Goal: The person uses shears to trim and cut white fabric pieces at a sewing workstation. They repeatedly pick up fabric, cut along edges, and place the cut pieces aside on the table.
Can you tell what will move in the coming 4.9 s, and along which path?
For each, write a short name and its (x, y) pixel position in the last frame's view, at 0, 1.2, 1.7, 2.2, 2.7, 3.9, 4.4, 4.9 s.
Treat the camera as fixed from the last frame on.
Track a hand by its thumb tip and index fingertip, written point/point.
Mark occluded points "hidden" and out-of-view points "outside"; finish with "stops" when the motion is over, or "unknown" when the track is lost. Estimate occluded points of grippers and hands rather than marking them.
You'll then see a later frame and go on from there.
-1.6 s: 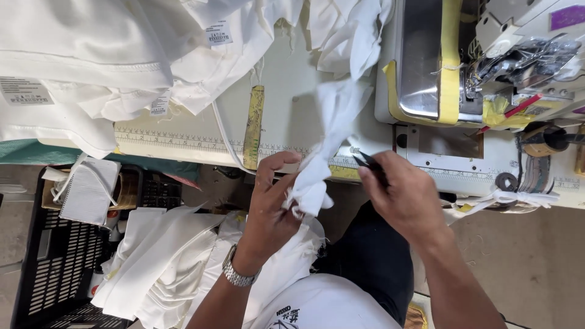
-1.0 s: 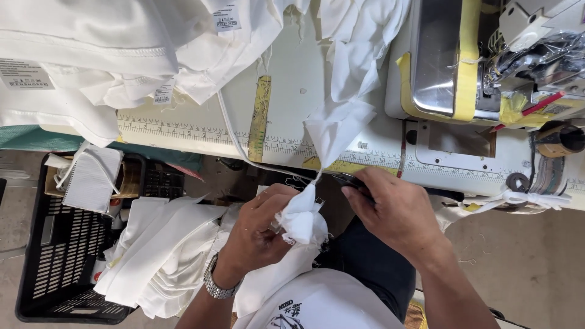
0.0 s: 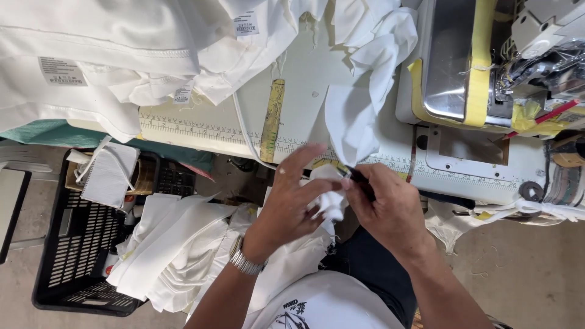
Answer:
black thread snips: (359, 179) (353, 137) (389, 190) (393, 139) (377, 186) (341, 200) (356, 166) (376, 166)
chain of linked white fabric pieces: (364, 91) (366, 75) (367, 91) (360, 102) (365, 103) (365, 92) (372, 82) (360, 83)
bunch of white fabric strips: (327, 196) (321, 256) hidden hidden hidden hidden hidden hidden
bunch of white fabric strips: hidden hidden (312, 188) (312, 210) (296, 203) (308, 210) (312, 206) (306, 195)
left hand: (339, 203)/(340, 186) (332, 281)/(335, 239) (314, 179)/(319, 168) (317, 205)/(323, 196) (300, 199)/(306, 192) (322, 211)/(313, 169) (325, 213)/(331, 203) (305, 189)/(314, 178)
right hand: (348, 180)/(354, 174) (349, 143)/(361, 145) (383, 196)/(385, 181) (364, 143)/(376, 133) (367, 195)/(370, 174) (334, 204)/(337, 192) (349, 170)/(354, 166) (370, 172)/(378, 167)

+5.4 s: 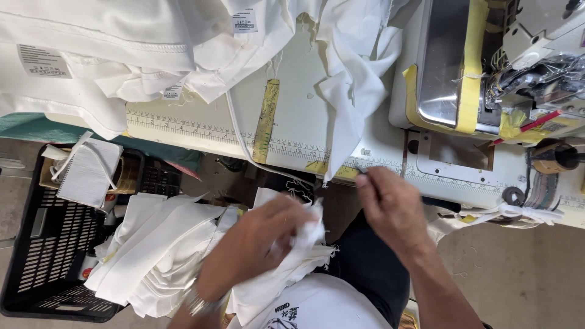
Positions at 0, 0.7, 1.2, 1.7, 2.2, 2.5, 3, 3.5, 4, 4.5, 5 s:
black thread snips: (362, 172) (335, 256) (341, 150) (322, 202) (351, 191) (342, 193) (325, 196) (363, 168) (358, 179) (333, 146) (309, 100)
chain of linked white fabric pieces: (352, 82) (347, 75) (346, 66) (328, 105) (344, 95) (351, 93) (339, 87) (344, 68) (344, 84) (337, 89) (362, 21)
bunch of white fabric strips: hidden (309, 232) (313, 241) (303, 247) (298, 206) (293, 210) (295, 223) (308, 198) (323, 184) (313, 197) (299, 236)
left hand: (282, 236)/(315, 219) (305, 179)/(338, 188) (320, 204)/(329, 199) (307, 221)/(305, 214) (281, 198)/(298, 192) (287, 205)/(286, 196) (296, 226)/(296, 215) (313, 204)/(318, 193) (318, 187)/(323, 172) (303, 210)/(312, 191) (336, 275)/(325, 241)
right hand: (359, 181)/(363, 184) (326, 260)/(318, 252) (319, 145)/(318, 122) (319, 214)/(324, 196) (347, 204)/(355, 195) (368, 183)/(365, 176) (319, 205)/(326, 193) (358, 173)/(366, 169) (358, 187)/(355, 183) (333, 152)/(338, 152) (319, 110)/(326, 107)

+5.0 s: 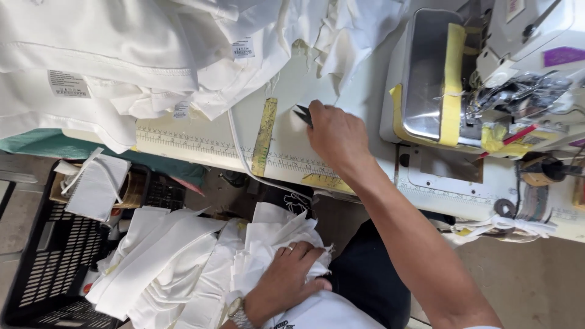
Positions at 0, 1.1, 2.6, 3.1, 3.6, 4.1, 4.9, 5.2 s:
black thread snips: (305, 116) (334, 193) (347, 161) (367, 173) (334, 188) (333, 188) (316, 204) (348, 192)
chain of linked white fabric pieces: (352, 46) (332, 91) (335, 88) (329, 91) (334, 90) (335, 90) (332, 100) (333, 107)
bunch of white fabric strips: hidden (319, 192) (317, 191) (309, 201) (318, 190) (308, 198) (289, 208) (298, 214)
left hand: (333, 284)/(323, 252) (312, 178)/(327, 166) (313, 212)/(320, 200) (300, 196)/(311, 187) (313, 191)/(322, 172) (306, 205)/(311, 160) (287, 212)/(296, 182) (300, 218)/(305, 199)
right hand: (315, 125)/(321, 122) (330, 202)/(328, 197) (342, 166)/(347, 159) (361, 178)/(368, 173) (333, 193)/(329, 190) (327, 190)/(326, 185) (309, 207)/(311, 201) (344, 196)/(348, 191)

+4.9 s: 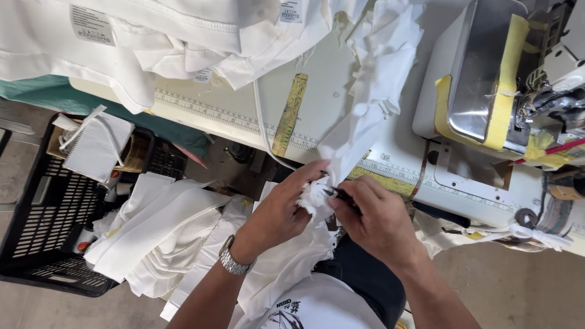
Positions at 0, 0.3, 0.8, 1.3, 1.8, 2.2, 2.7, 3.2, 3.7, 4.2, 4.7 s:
black thread snips: (343, 196) (375, 187) (358, 190) (362, 168) (379, 138) (366, 225) (344, 198) (353, 217) (351, 181) (364, 192) (359, 193)
chain of linked white fabric pieces: (375, 87) (374, 94) (379, 91) (382, 81) (381, 77) (386, 87) (380, 100) (383, 94) (380, 88) (379, 86) (377, 84)
bunch of white fabric strips: (315, 196) (323, 204) (336, 204) (333, 218) (303, 250) hidden hidden hidden hidden hidden hidden
bunch of white fabric strips: hidden hidden hidden hidden hidden (348, 210) (326, 214) (341, 210) (324, 207) (340, 188) (335, 190)
left hand: (311, 200)/(327, 170) (323, 208)/(333, 189) (322, 208)/(356, 178) (327, 218)/(347, 200) (310, 293)/(326, 259) (314, 222)/(348, 210) (332, 222)/(339, 203) (333, 202)/(352, 205) (321, 222)/(318, 209) (332, 193)/(343, 186) (331, 198)/(333, 197)
right hand: (335, 197)/(337, 192) (371, 191)/(376, 186) (355, 195)/(356, 196) (358, 170)/(364, 168) (367, 138)/(385, 108) (348, 228)/(349, 222) (345, 204)/(345, 193) (352, 223)/(349, 218) (347, 187)/(348, 177) (363, 194)/(351, 196) (351, 193)/(358, 190)

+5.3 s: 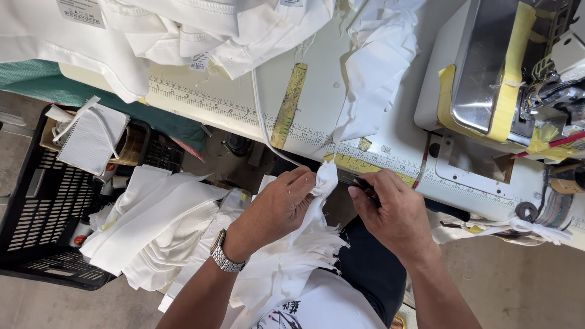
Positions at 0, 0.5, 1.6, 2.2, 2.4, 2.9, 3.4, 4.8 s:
black thread snips: (363, 186) (360, 170) (343, 171) (355, 163) (354, 168) (359, 163) (346, 150) (366, 160)
chain of linked white fabric pieces: (375, 73) (375, 73) (374, 77) (369, 82) (371, 82) (369, 91) (351, 103) (339, 111)
bunch of white fabric strips: (322, 183) (323, 189) (323, 174) (326, 178) (330, 178) (327, 181) (307, 180) (294, 179)
left hand: (315, 193)/(321, 190) (312, 202)/(315, 202) (332, 170)/(342, 154) (316, 184)/(335, 151) (324, 178)/(338, 163) (317, 190)/(335, 146) (310, 186)/(315, 173) (292, 187)/(297, 179)
right hand: (353, 186)/(360, 182) (358, 174)/(364, 173) (339, 175)/(341, 171) (346, 165)/(353, 163) (350, 172)/(351, 176) (348, 161)/(354, 160) (345, 157)/(352, 149) (363, 169)/(368, 161)

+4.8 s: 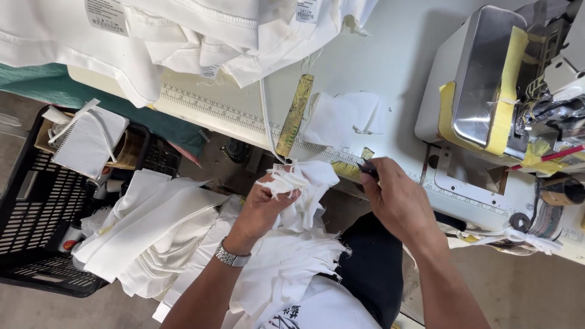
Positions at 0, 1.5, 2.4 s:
black thread snips: (368, 169) (466, 211) (390, 156)
chain of linked white fabric pieces: (343, 121) (350, 137) (352, 136)
bunch of white fabric strips: (297, 186) (298, 189) (308, 195)
left hand: (295, 194)/(300, 186) (269, 212)/(308, 183) (294, 204)/(321, 188)
right hand: (365, 177)/(370, 169) (456, 216)/(449, 216) (371, 163)/(384, 156)

